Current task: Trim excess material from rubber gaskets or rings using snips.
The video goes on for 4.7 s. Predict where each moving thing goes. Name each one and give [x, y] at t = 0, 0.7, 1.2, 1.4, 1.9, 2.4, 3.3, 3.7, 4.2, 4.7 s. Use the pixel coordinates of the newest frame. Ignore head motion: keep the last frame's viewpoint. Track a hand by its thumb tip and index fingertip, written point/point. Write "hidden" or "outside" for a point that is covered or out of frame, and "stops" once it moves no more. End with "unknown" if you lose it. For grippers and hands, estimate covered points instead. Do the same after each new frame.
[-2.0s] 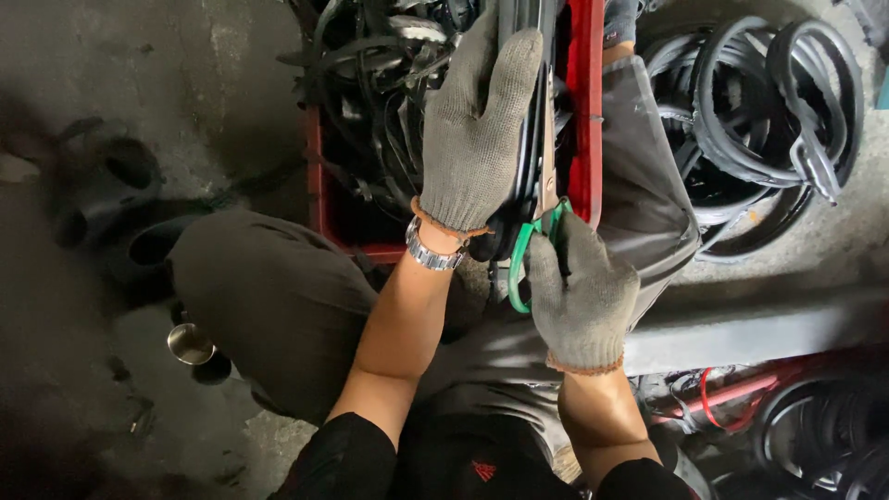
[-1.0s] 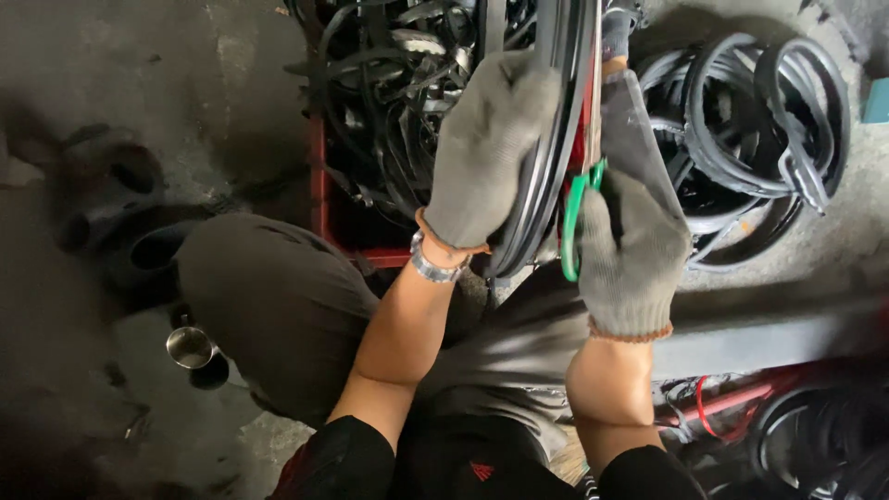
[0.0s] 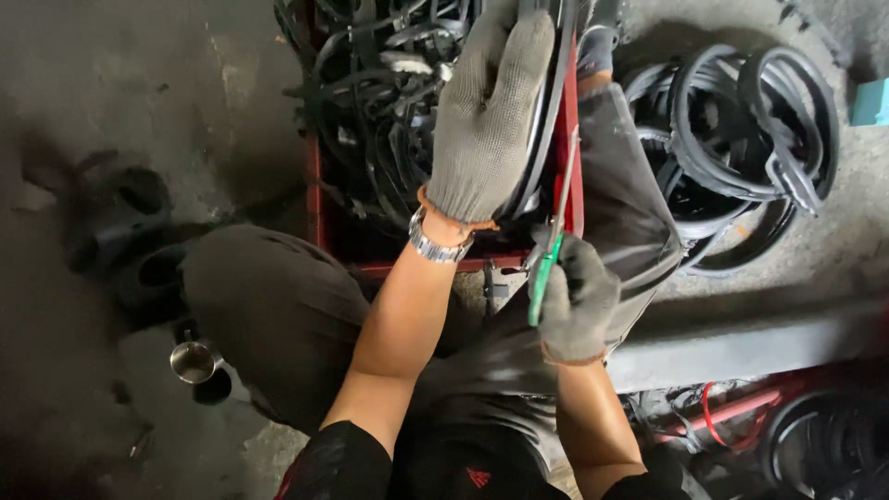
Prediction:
green-handled scissors: [557, 229] [526, 237] [531, 226] [537, 218] [559, 182] [538, 227] [520, 266] [523, 260] [526, 244] [546, 211]
black rubber gasket ring: [550, 104] [526, 123] [529, 125] [533, 126] [548, 124] [529, 129] [517, 144] [520, 145] [518, 146] [534, 144]
left hand: [528, 42]/[543, 22] [511, 74]/[512, 39] [497, 76]/[496, 24] [520, 67]/[516, 20] [526, 85]/[505, 24] [499, 73]/[517, 46] [500, 72]/[508, 49] [503, 81]/[502, 49] [487, 102]/[498, 46] [524, 85]/[517, 30]
right hand: [552, 260]/[547, 242] [521, 262]/[534, 236] [521, 251]/[539, 233] [527, 243]/[543, 224] [552, 211]/[565, 193] [535, 245]/[547, 223] [516, 296]/[531, 272] [517, 286]/[534, 263] [519, 272]/[534, 253] [542, 243]/[560, 222]

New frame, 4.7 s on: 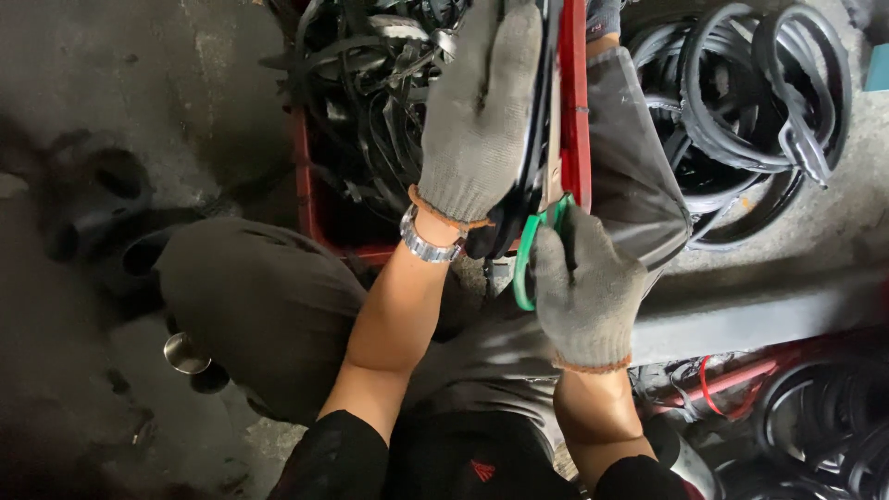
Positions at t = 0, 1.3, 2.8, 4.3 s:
green-handled scissors: [550, 192] [564, 249] [531, 246] [562, 195]
black rubber gasket ring: [538, 118] [546, 122] [531, 110] [555, 117]
left hand: [526, 50]/outside outside [519, 53]/[533, 13] [543, 80]/[556, 38]
right hand: [546, 226]/[564, 203] [561, 281]/[551, 264] [526, 271]/[537, 252] [554, 227]/[573, 207]

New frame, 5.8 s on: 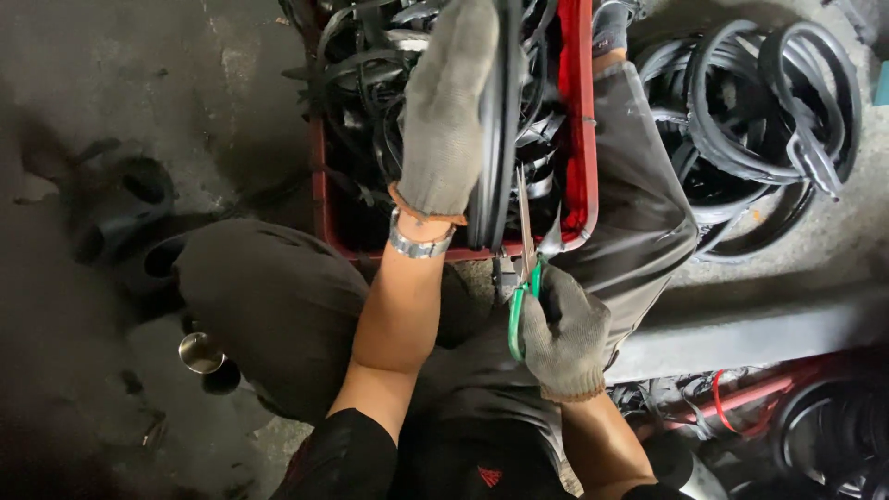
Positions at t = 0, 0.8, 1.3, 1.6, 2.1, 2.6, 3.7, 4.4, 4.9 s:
green-handled scissors: [529, 260] [537, 283] [540, 262] [552, 247] [574, 221] [582, 197] [565, 249] [548, 239] [547, 236]
black rubber gasket ring: [496, 118] [538, 136] [542, 139] [554, 139] [569, 146] [566, 146] [551, 123] [555, 117] [555, 116]
left hand: [479, 37]/[515, 20] [536, 68]/[550, 23] [530, 86]/[540, 33] [549, 53]/[574, 38] [567, 60]/[583, 20] [563, 64]/[580, 35] [557, 13]/outside [549, 37]/[561, 10] [537, 88]/[553, 23]
right hand: [530, 289]/[539, 266] [535, 319]/[543, 294] [534, 291]/[549, 266] [543, 276]/[559, 255] [567, 251]/[583, 232] [575, 229]/[589, 213] [556, 280]/[559, 257] [540, 266]/[558, 241] [539, 266]/[559, 237]

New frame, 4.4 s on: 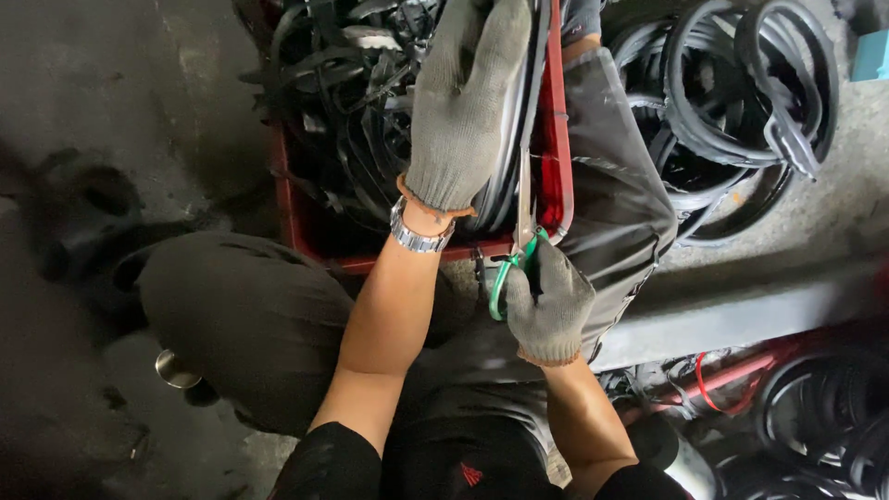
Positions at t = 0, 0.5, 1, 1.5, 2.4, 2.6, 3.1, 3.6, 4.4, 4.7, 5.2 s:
green-handled scissors: [524, 232] [523, 229] [527, 221] [533, 207] [559, 149] [561, 137] [590, 158] [590, 237] [551, 251] [556, 256] [523, 253]
black rubber gasket ring: [521, 108] [521, 107] [525, 111] [525, 116] [538, 104] [540, 104] [564, 55] [569, 46] [540, 112] [591, 82] [517, 108]
left hand: [508, 26]/outside [502, 79]/[511, 11] [513, 76]/[522, 10] [513, 83]/[513, 22] [533, 62]/[560, 37] [533, 69]/[537, 37] [597, 70]/[537, 82] [594, 87]/[536, 92] outside [589, 8]/outside [503, 6]/outside
right hand: [517, 260]/[534, 234] [517, 260]/[535, 230] [522, 246]/[538, 221] [527, 235]/[544, 216] [552, 181]/[560, 169] [558, 171]/[569, 156] [591, 179]/[587, 166] [596, 174]/[600, 167] [548, 286]/[537, 276] [555, 300]/[540, 276] [520, 282]/[531, 261]

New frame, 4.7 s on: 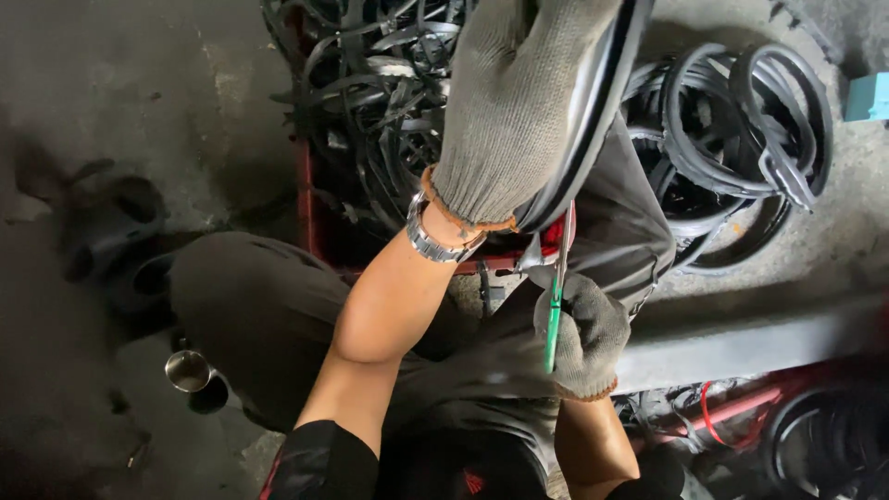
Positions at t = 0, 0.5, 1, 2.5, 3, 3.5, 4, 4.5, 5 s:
green-handled scissors: [561, 267] [530, 264] [522, 256] [545, 213] [566, 197] [565, 201] [577, 234] [539, 236] [540, 233]
black rubber gasket ring: [594, 104] [526, 126] [512, 135] [538, 139] [553, 132] [530, 135] [574, 106] [544, 113] [543, 123]
left hand: [593, 40]/outside [516, 36]/[551, 14] [496, 72]/[500, 35] [530, 91]/[521, 38] [544, 86]/[559, 47] [503, 40]/[520, 4] [519, 10]/outside [542, 23]/[570, 19] [533, 50]/[565, 52]
right hand: [559, 309]/[546, 286] [526, 292]/[537, 272] [516, 285]/[533, 262] [539, 244]/[552, 228] [560, 228]/[576, 210] [560, 230]/[575, 212] [560, 261]/[571, 233] [534, 261]/[546, 236] [530, 259]/[550, 234]

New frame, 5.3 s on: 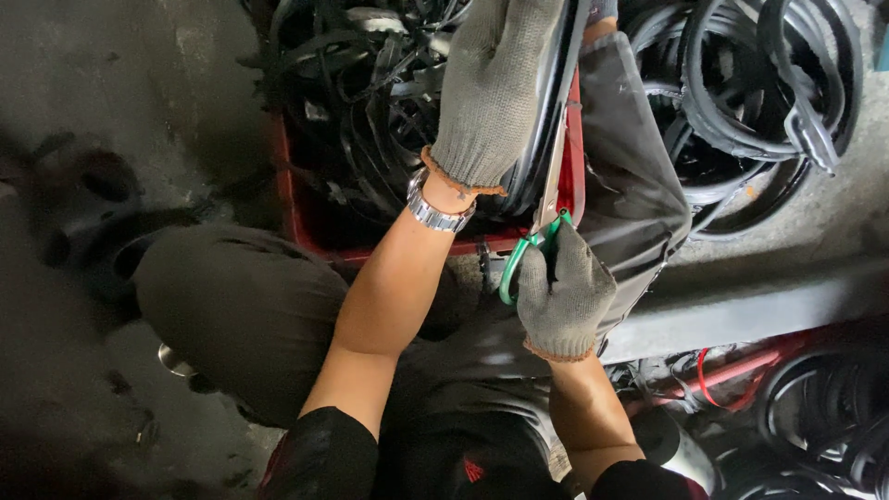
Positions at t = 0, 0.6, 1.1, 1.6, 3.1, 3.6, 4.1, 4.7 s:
green-handled scissors: [545, 215] [539, 204] [539, 195] [561, 173] [580, 172] [601, 253] [628, 230] [610, 221]
black rubber gasket ring: [550, 97] [549, 40] [534, 35] [549, 66] [564, 63] [653, 85] [657, 95] [645, 83]
left hand: [542, 4]/[573, 11] outside [527, 2]/outside [531, 20]/outside [550, 23]/outside [611, 31]/outside [616, 36]/[666, 25] outside
right hand: [536, 244]/[557, 214] [529, 237]/[550, 215] [527, 232]/[553, 207] [547, 213]/[567, 194] [561, 213]/[583, 190] [574, 284]/[614, 269] [598, 259]/[650, 245] [578, 247]/[622, 231]

